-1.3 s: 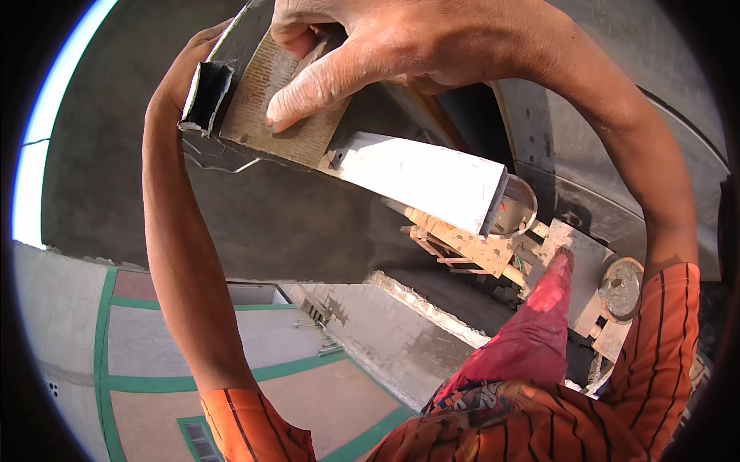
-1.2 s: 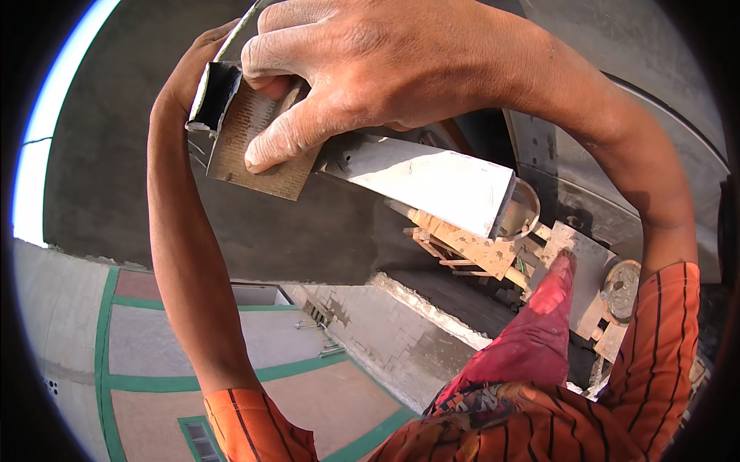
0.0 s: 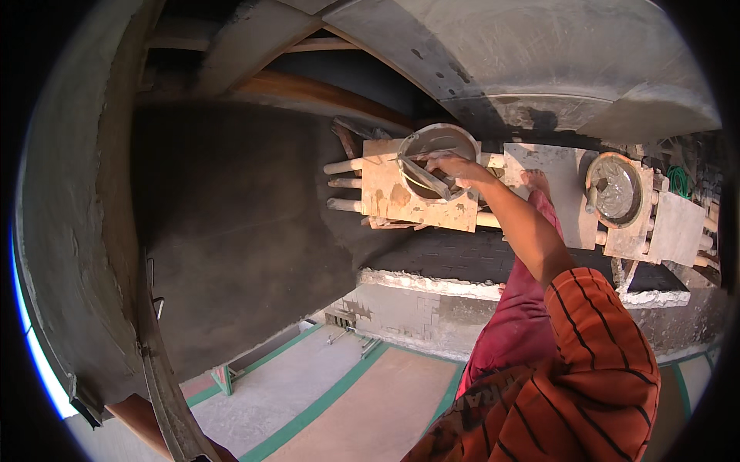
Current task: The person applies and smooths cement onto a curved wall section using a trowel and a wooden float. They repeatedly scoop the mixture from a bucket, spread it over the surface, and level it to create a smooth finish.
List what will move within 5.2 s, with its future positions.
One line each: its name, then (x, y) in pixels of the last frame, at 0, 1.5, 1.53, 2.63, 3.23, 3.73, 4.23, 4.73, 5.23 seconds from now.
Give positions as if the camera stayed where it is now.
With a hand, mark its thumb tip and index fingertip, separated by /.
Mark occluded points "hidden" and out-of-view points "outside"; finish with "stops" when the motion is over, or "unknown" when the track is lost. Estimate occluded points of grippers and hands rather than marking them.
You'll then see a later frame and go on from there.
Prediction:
wooden float: (425, 178) (101, 175) (79, 204) (81, 165) (57, 219) (91, 272) (61, 175) (80, 58) (58, 312)
left hand: (72, 250)/(71, 233) (68, 226)/(76, 201) (67, 227)/(76, 201) (65, 237)/(76, 211) (62, 232)/(73, 204) (65, 226)/(78, 202) (65, 228)/(75, 202) (64, 226)/(75, 201) (63, 236)/(72, 209)
right hand: (428, 164)/(421, 160) (105, 204)/(102, 120) (88, 223)/(75, 145) (83, 150)/(69, 98) (91, 205)/(78, 252) (129, 271)/(131, 297) (85, 115)/(56, 217) (117, 10)/(61, 92) (78, 304)/(34, 294)

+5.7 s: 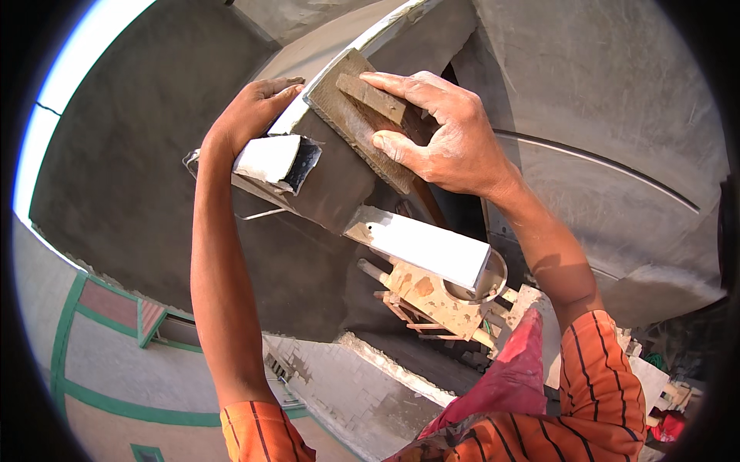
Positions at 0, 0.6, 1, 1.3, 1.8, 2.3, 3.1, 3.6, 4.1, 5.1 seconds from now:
wooden float: (364, 115) (336, 112) (483, 9) (471, 12) (418, 58) (439, 38) (484, 161) (474, 289) (475, 264) (381, 110)
left hand: (302, 90)/(301, 87) (298, 73)/(296, 88) (302, 82)/(296, 87) (296, 80)/(293, 84) (300, 85)/(299, 81) (306, 79)/(293, 84) (282, 96)/(275, 89) (333, 89)/(305, 82) (282, 105)/(262, 100) (300, 90)/(302, 82)
right hand: (387, 128)/(373, 73) (364, 123)/(356, 68) (488, 11)/outside (475, 8)/outside (432, 84)/(432, 48) (443, 41)/(455, 24) (494, 162)/(491, 157) (473, 288)/(474, 288) (480, 261)/(475, 263) (398, 138)/(407, 98)

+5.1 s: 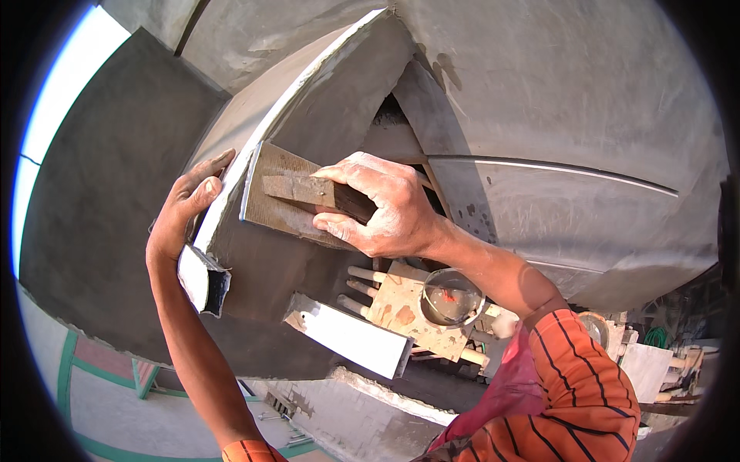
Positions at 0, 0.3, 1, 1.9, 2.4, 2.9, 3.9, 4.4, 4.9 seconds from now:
wooden float: (298, 194) (391, 73) (358, 119) (342, 109) (323, 168) (449, 347) (255, 321) (226, 272) (250, 284)
left hand: (219, 186)/(232, 160) (222, 181)/(230, 157) (229, 178)/(236, 164) (222, 184)/(230, 160) (223, 184)/(228, 160) (327, 366)/(323, 341) (263, 330)/(248, 321) (222, 275)/(214, 276) (251, 286)/(237, 288)
right hand: (320, 218)/(322, 175) (393, 80)/(411, 65) (353, 129)/(369, 106) (360, 114)/(362, 82) (348, 167)/(349, 128) (464, 338)/(450, 335) (493, 398)/(503, 379) (499, 397)/(506, 383) (502, 397)/(508, 383)

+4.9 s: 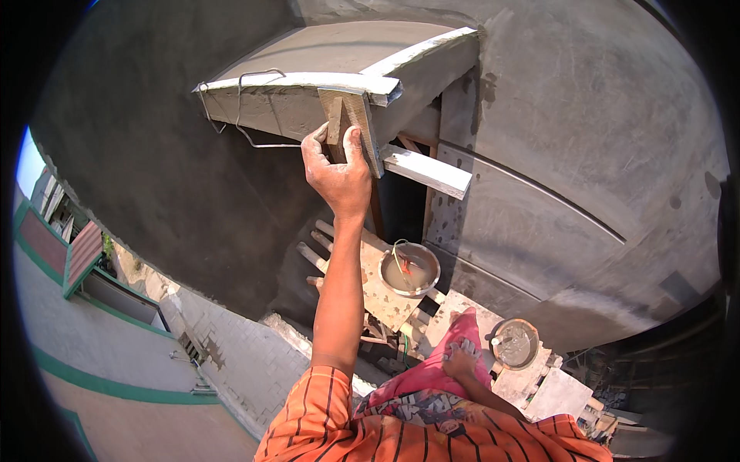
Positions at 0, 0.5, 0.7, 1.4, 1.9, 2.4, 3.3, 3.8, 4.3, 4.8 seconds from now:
wooden float: (349, 127) (363, 135) (298, 128) (400, 286) (389, 270) (375, 250) (279, 116) (276, 126) (276, 114) (279, 116)
left hand: (352, 127)/(331, 128) (354, 133)/(336, 134) (298, 126)/(285, 134) (396, 280)/(392, 283) (411, 280)/(410, 281) (373, 250)/(376, 248) (277, 118)/(266, 121) (281, 127)/(267, 130) (275, 114)/(262, 117) (280, 116)/(271, 112)
right hand: (445, 357)/(452, 346) (445, 356)/(450, 346) (445, 356)/(450, 346) (486, 375)/(488, 365) (508, 377)/(506, 371) (473, 370)/(476, 362) (448, 351)/(453, 343) stops

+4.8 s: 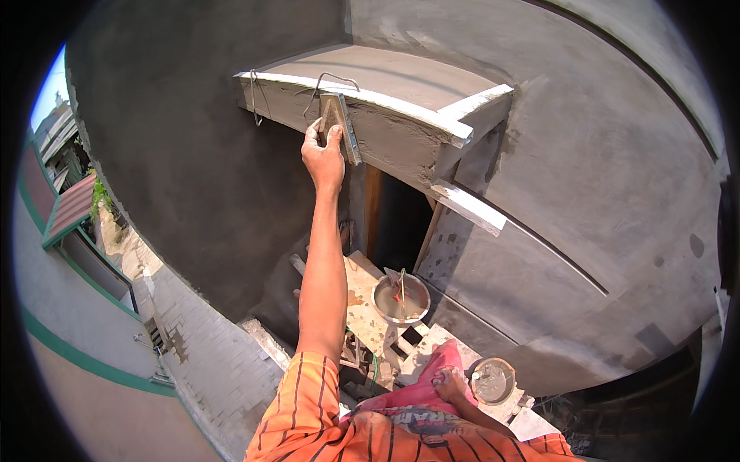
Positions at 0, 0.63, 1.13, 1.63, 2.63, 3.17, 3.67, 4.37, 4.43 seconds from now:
wooden float: (339, 127) (420, 158) (402, 157) (359, 136) (327, 143) (331, 337) (348, 369) (360, 393) (356, 395)
round mortar basin: (493, 381) (493, 381) (493, 381) (493, 381) (493, 381) (493, 381) (493, 379) (461, 349) (453, 348)
left hand: (341, 128)/(331, 121) (422, 175)/(402, 158) (407, 166)/(385, 155) (364, 142)/(344, 137) (322, 145)/(311, 144) (327, 332)/(332, 331) (344, 360)/(349, 362) (353, 386)/(359, 387) (350, 390)/(355, 389)
right hand: (434, 382)/(438, 376) (435, 385)/(439, 377) (437, 385)/(441, 379) (438, 384)/(441, 377) (438, 388)/(442, 382) (457, 393)/(456, 394) (491, 376)/(491, 382) (465, 344)/(465, 347) (453, 344)/(454, 346)

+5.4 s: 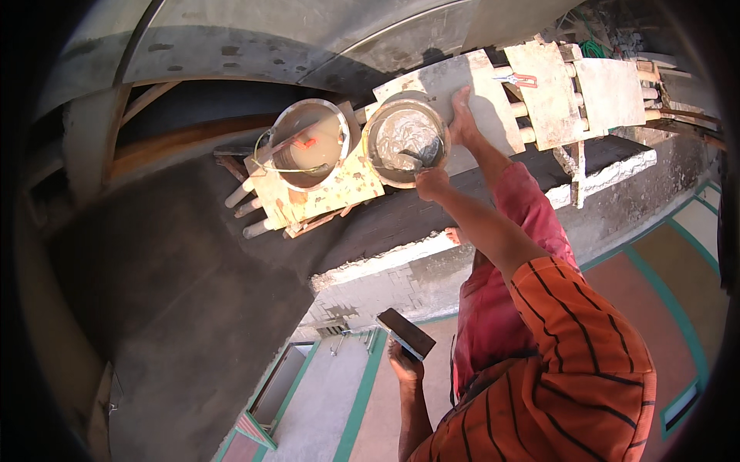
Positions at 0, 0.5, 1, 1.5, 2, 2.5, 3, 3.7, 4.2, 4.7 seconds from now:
wooden float: (406, 334) (412, 320) (392, 301) (350, 242) (305, 248) (242, 283) (201, 408) (109, 457) (115, 452) (115, 450)
pointed trowel with wooden handle: (412, 163) (419, 157) (412, 167) (422, 184) (370, 240) (372, 286) (416, 171) (419, 180) stops
left hand: (397, 343)/(402, 332) (401, 331)/(407, 315) (383, 312)/(386, 300) (347, 257)/(341, 238) (322, 266)/(283, 244) (266, 297)/(230, 286) (223, 433)/(196, 403) outside/(109, 457) (115, 453)/(123, 458) (112, 447)/(120, 454)
right hand: (421, 188)/(422, 182) (443, 176)/(441, 171) (438, 179)/(438, 173) (483, 203)/(468, 190) (494, 301)/(476, 265) (500, 305)/(481, 305) (437, 188)/(434, 179) (481, 191)/(474, 180) stops

